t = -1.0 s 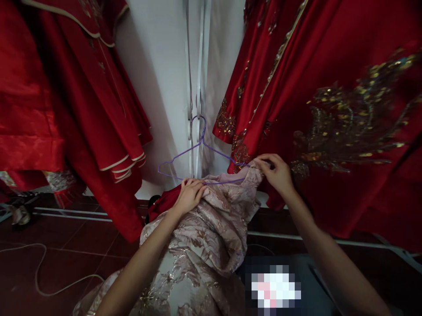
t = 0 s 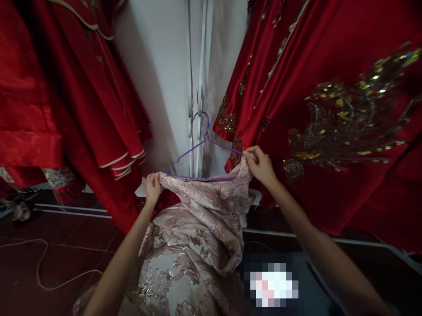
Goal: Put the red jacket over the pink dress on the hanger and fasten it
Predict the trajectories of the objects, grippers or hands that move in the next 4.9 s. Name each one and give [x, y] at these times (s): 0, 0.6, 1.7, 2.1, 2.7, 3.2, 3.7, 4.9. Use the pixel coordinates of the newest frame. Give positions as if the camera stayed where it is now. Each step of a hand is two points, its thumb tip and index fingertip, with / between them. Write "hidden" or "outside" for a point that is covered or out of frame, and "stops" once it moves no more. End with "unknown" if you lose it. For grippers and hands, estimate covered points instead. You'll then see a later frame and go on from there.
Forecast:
pink brocade dress: [196, 244] [194, 244] [186, 274] stops
red jacket with floral clasps: [165, 200] [164, 199] [162, 184] [163, 185] [189, 168] [198, 167] [214, 170] [204, 181]
purple hanger: [206, 147] [205, 149] [203, 150] [201, 151] [202, 148] [197, 148] [203, 142] [203, 142]
left hand: [158, 175]/[161, 176] [167, 187]/[165, 185] [175, 150]/[173, 158] [172, 154]/[176, 160] [174, 158]/[176, 163] [174, 161]/[171, 167] [182, 173]/[179, 169] [198, 194]/[202, 189]
right hand: [245, 154]/[244, 154] [242, 155]/[242, 157] [206, 176]/[210, 178] [201, 181]/[194, 178] [233, 155]/[227, 150] [259, 178]/[260, 171] [199, 183]/[200, 183] [206, 188]/[206, 184]

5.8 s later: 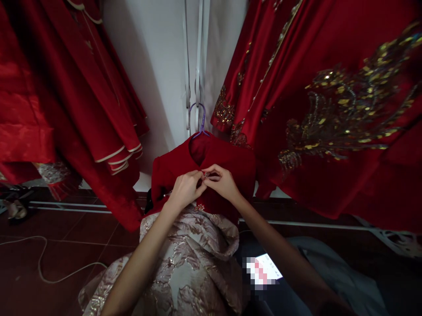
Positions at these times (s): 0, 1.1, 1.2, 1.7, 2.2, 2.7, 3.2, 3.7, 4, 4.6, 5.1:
red jacket with floral clasps: [204, 171] [201, 180] stops
left hand: [204, 183]/[205, 182] [205, 216]/[211, 207] [203, 208]/[206, 195] [188, 197]/[190, 196] [184, 194]/[182, 187] [185, 193]/[182, 184] [181, 190]/[180, 186] [182, 191]/[181, 187] [181, 192]/[179, 187] [181, 191]/[180, 188] [186, 207]/[188, 201]
right hand: [204, 180]/[204, 173] [236, 190]/[243, 186] [236, 187]/[239, 179] [185, 187]/[189, 180] [192, 183]/[193, 180] [191, 187]/[190, 183] [187, 188]/[187, 183] [186, 188]/[184, 185] [184, 189]/[183, 185] [184, 186]/[182, 183] [211, 203]/[211, 201]

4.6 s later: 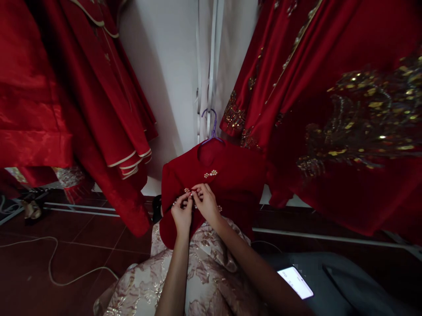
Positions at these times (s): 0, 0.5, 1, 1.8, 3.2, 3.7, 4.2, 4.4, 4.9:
left hand: [192, 198]/[190, 195] [197, 215]/[199, 208] [198, 210]/[197, 207] [199, 210]/[197, 205] [197, 211]/[198, 206] [201, 211]/[200, 207] stops
right hand: [195, 193]/[193, 189] [223, 211]/[224, 209] [211, 201]/[216, 202] [202, 205]/[204, 207] [209, 206]/[209, 203] [206, 208]/[205, 204] stops

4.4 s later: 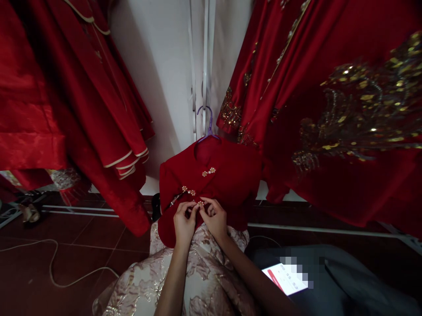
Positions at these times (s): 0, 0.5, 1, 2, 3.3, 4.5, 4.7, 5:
pink brocade dress: [195, 270] [195, 270] [195, 270] [195, 270] [195, 270] [195, 270] [195, 270] [203, 233]
red jacket with floral clasps: [208, 183] [208, 181] [208, 182] [208, 182] [215, 179] [202, 160] [203, 164] [165, 204]
left hand: [198, 207]/[197, 204] [198, 206]/[196, 204] [191, 199]/[192, 197] [189, 191]/[189, 189] [213, 171]/[211, 169] [165, 163]/[163, 155] [165, 172]/[167, 172] [170, 175]/[165, 165]
right hand: [204, 208]/[202, 201] [205, 207]/[202, 201] [206, 209]/[202, 203] [205, 209]/[202, 205] [209, 210]/[206, 208] [231, 159]/[240, 154] [241, 162]/[253, 166] [246, 156]/[245, 160]

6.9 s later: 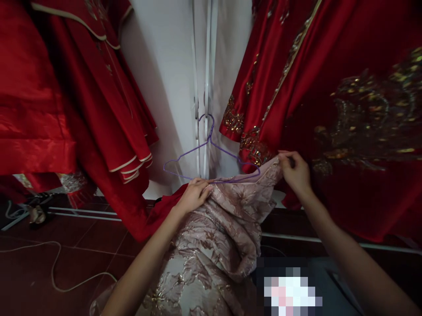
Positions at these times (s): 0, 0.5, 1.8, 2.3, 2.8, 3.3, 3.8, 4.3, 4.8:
red jacket with floral clasps: [165, 207] [165, 207] [165, 207] [165, 207] [165, 207] [166, 211] [185, 196] [173, 198] [167, 196]
left hand: [212, 189]/[216, 190] [204, 181]/[208, 182] [172, 174]/[173, 175] [169, 176]/[170, 175] [173, 169]/[180, 165] [166, 187]/[165, 192] [201, 152]/[199, 157] [184, 168]/[184, 173] [179, 171]/[183, 169]
right hand: [281, 156]/[278, 157] [255, 155]/[253, 157] [256, 150]/[254, 154] [256, 150]/[255, 153] [254, 153]/[254, 157] [253, 153]/[253, 158] [250, 160]/[257, 169] [210, 175]/[207, 178] [205, 179]/[205, 180]

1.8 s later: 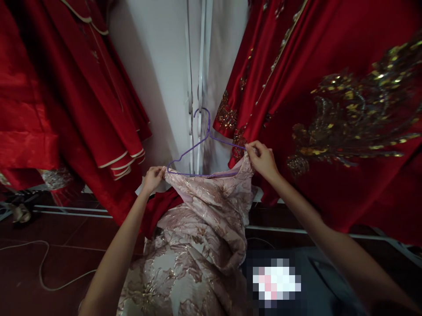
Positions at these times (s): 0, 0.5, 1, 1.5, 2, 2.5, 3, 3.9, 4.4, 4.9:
pink brocade dress: [201, 239] [201, 239] [201, 240] [199, 241] [198, 249] stops
red jacket with floral clasps: [160, 206] [160, 206] [160, 206] [157, 207] [170, 191] [162, 194] [156, 191] [193, 167] [204, 167] [205, 166]
left hand: [165, 170]/[166, 171] [162, 172]/[163, 171] [165, 165]/[172, 161] [158, 184]/[158, 189] [194, 148]/[191, 153] [177, 164]/[177, 168] [171, 167]/[175, 165] [177, 169]/[172, 169] [179, 171]/[176, 172] [182, 175]/[180, 172]
right hand: [247, 147]/[246, 150] [248, 147]/[247, 150] [246, 149]/[245, 153] [245, 149]/[245, 155] [242, 156]/[248, 165] [202, 171]/[199, 174] [197, 175]/[197, 176] [264, 152]/[259, 147] [264, 161]/[262, 150] [248, 150]/[250, 148]

